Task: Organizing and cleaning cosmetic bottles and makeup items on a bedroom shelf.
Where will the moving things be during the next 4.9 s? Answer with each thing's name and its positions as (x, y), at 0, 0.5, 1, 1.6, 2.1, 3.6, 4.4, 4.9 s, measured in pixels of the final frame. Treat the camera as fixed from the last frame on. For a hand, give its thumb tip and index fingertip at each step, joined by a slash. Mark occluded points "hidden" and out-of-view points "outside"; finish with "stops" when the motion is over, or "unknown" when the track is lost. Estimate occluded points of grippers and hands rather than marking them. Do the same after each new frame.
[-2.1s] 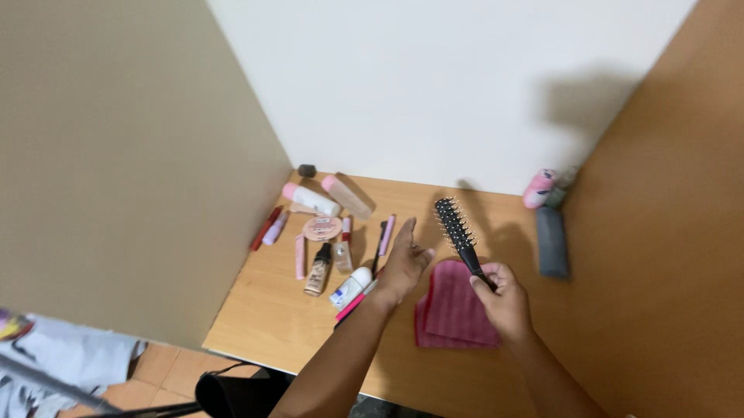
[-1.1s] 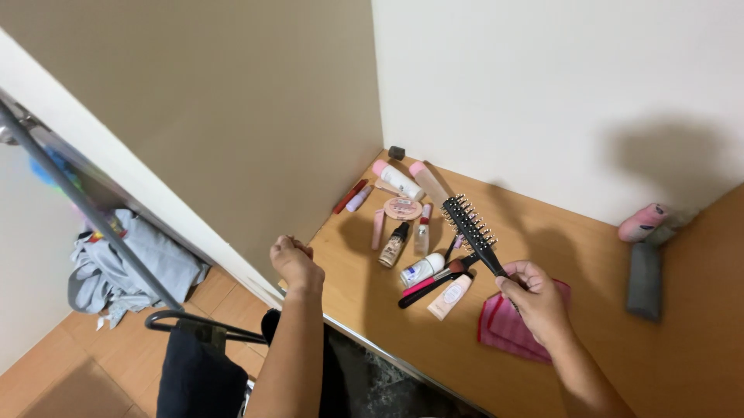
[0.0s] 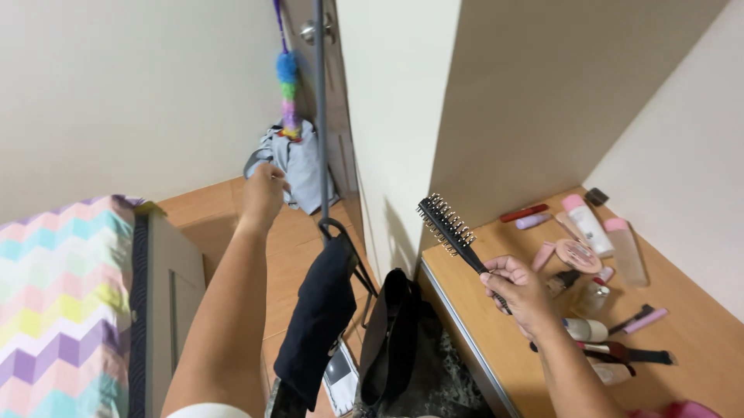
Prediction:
black hairbrush: (460, 246) (450, 244) (534, 259) outside outside outside stops
pink striped cloth: (686, 411) (686, 411) (686, 411) (686, 411) (686, 411) (624, 374) outside (723, 372)
peach cream tube with black cap: (611, 373) (611, 373) (611, 373) (611, 373) (611, 373) hidden (603, 383) (599, 384)
left hand: (277, 178)/(282, 175) (273, 195)/(276, 172) (461, 264)/(456, 257) outside/(641, 409) outside (603, 387)/(603, 387) (560, 378)/(555, 373) (550, 381)/(546, 376)
right hand: (484, 277)/(485, 271) (475, 272)/(476, 266) (538, 298)/(543, 289) outside outside (595, 394)/(625, 374) (662, 393)/(691, 385) (673, 349)/(698, 338)

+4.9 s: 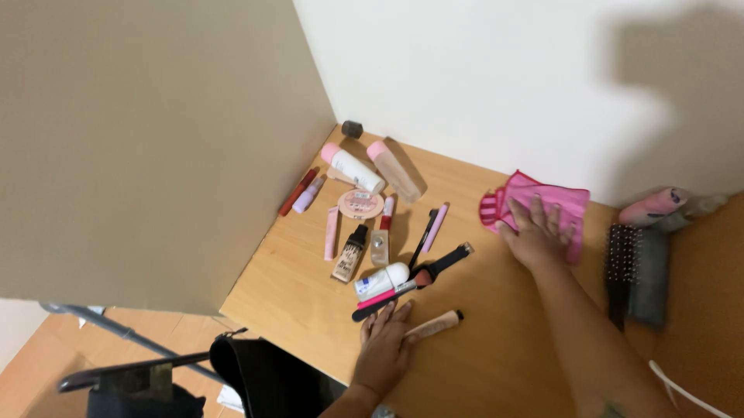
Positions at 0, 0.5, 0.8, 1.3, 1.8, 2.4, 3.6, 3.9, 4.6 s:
pink striped cloth: (537, 212) (481, 345) (375, 329) (285, 267) (337, 289) (446, 336) stops
peach cream tube with black cap: (434, 325) (396, 296) (315, 305) (211, 332) (290, 295) (447, 309) (621, 207) (621, 213) (624, 207)
left hand: (411, 337)/(408, 332) (373, 309)/(383, 311) (289, 331)/(304, 324) (179, 369)/(201, 356) (264, 329)/(278, 319) (437, 317)/(436, 315) (495, 371)/(495, 330) stops
right hand: (495, 223)/(509, 197) (445, 372)/(461, 324) (364, 357)/(368, 317) (295, 270)/(294, 263) (363, 307)/(351, 287) (458, 334)/(459, 302) (632, 206)/(633, 214) (638, 206)/(648, 212) (627, 201)/(641, 226)

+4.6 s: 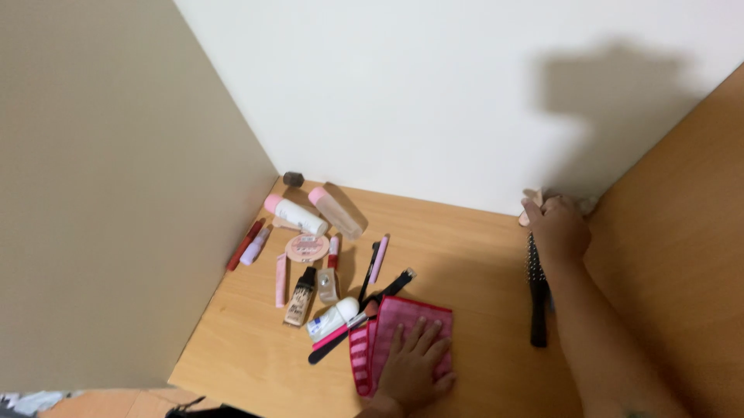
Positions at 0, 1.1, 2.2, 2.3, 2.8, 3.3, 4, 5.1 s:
peach cream tube with black cap: (530, 208) (545, 198) stops
black wristwatch: (370, 308) (372, 295) (515, 260) (520, 256) (530, 260) (532, 261) (549, 283) (549, 283)
pink-handled makeup brush: (344, 327) (352, 314) (488, 301) (490, 299) (490, 299) (490, 299) (492, 295) (504, 262)
left hand: (452, 378)/(447, 340) (420, 391)/(411, 348) (422, 382)/(414, 348) (422, 381)/(414, 347) (425, 380)/(417, 346) (424, 378)/(417, 344) (424, 377)/(418, 343) (444, 396)/(438, 353)
right hand: (525, 203)/(542, 222) (403, 295)/(385, 273) (514, 273)/(506, 257) (519, 271)/(511, 254) (519, 284)/(517, 259) (501, 278)/(512, 261) (499, 291)/(489, 285) (503, 266)/(494, 256)

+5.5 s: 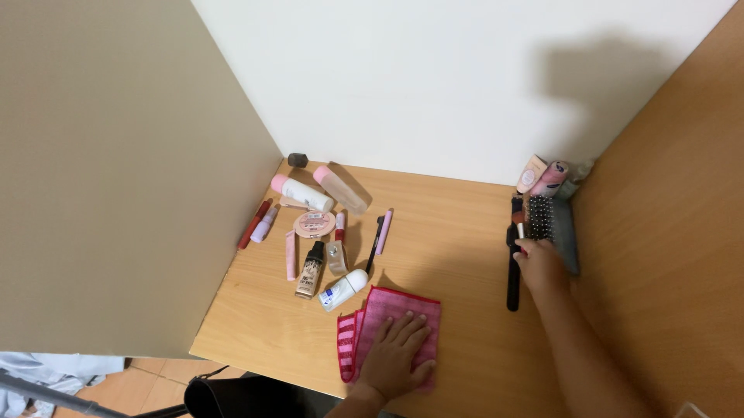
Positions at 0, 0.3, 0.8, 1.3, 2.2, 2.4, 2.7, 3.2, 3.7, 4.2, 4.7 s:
pink striped cloth: (391, 334) (391, 334) (381, 356) (454, 297) (488, 238) (485, 241) (499, 251) (476, 229) (451, 239) (374, 361) (265, 388)
pink-handled makeup brush: (522, 239) (526, 232) (536, 253) stops
left hand: (431, 365)/(426, 330) (429, 363)/(424, 329) (412, 332)/(409, 320) (397, 280)/(382, 251) (524, 233)/(524, 233) (519, 228)/(517, 230) (510, 195)/(516, 197) (387, 221)/(392, 222) (231, 324)/(231, 326) (152, 389)/(153, 392) (94, 392)/(90, 400)
right hand: (515, 253)/(518, 240) (515, 250)/(520, 245) (407, 305)/(408, 298) (428, 310)/(435, 276) (461, 271)/(466, 260) (460, 279)/(468, 263) (455, 291)/(462, 267) (446, 245)/(456, 223) (428, 252)/(434, 224) (382, 366)/(379, 340) (277, 366)/(269, 366)

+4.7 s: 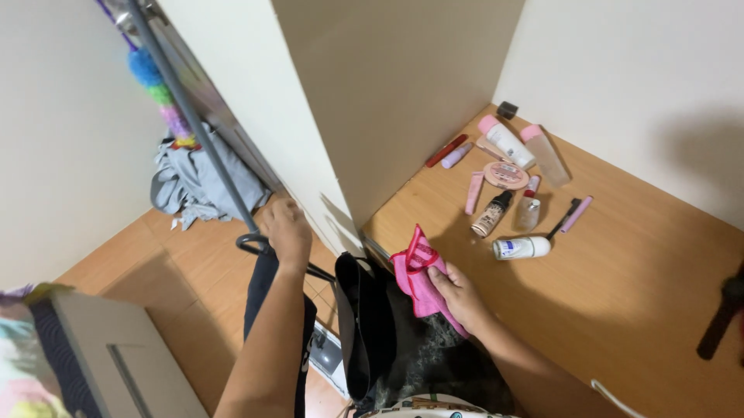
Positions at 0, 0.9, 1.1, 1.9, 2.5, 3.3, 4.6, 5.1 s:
pink striped cloth: (427, 279) (595, 307) (589, 305) (622, 240) (557, 283) (557, 283) (566, 274) (637, 231)
pink makeup pen and black pencil: (572, 216) (572, 216) (587, 210) (590, 233) (646, 259) outside outside outside
left hand: (301, 209)/(293, 214) (566, 260)/(567, 221) (575, 243)/(560, 212) (568, 251)/(562, 249) (621, 272)/(623, 271) (674, 359)/(652, 331) (558, 290)/(563, 275) (496, 275)/(485, 240)
right hand: (432, 270)/(420, 267) (584, 318)/(604, 295) (583, 315)/(599, 293) (609, 238)/(623, 222) (609, 298)/(603, 293) outside (549, 304)/(561, 274) (596, 237)/(621, 218)

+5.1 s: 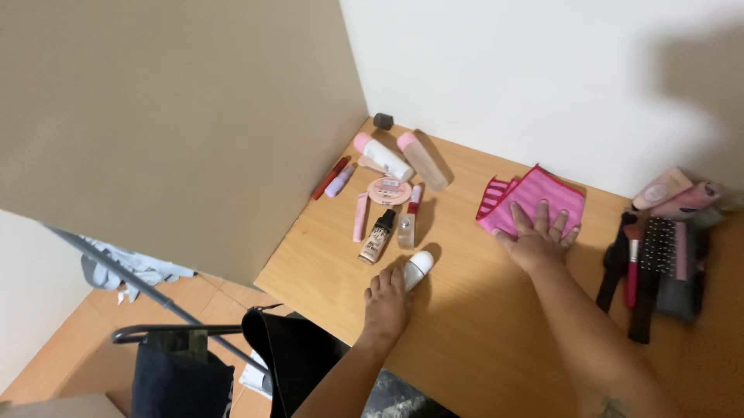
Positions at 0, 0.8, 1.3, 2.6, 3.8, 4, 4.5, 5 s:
pink striped cloth: (532, 209) (458, 304) (458, 304) (470, 288) (322, 234) (300, 290) (318, 386) (402, 323)
white roll-on deodorant: (413, 272) (507, 281) (616, 219) (622, 190) stops
small clear glass perfume bottle: (406, 230) (406, 230) (406, 230) hidden (249, 283) (276, 273) (313, 238) (372, 245)
left hand: (412, 296)/(393, 263) (497, 299)/(505, 271) (528, 375)/(536, 303) (443, 242)/(419, 206) (241, 296)/(219, 286) (266, 287)/(249, 275) (311, 246)/(301, 231) (371, 259)/(355, 229)
right hand: (492, 230)/(512, 203) (507, 296)/(522, 260) (612, 229)/(619, 208) (437, 325)/(444, 282) (333, 251)/(315, 236) (319, 302)/(296, 297) (338, 373)/(321, 367) (424, 328)/(400, 322)

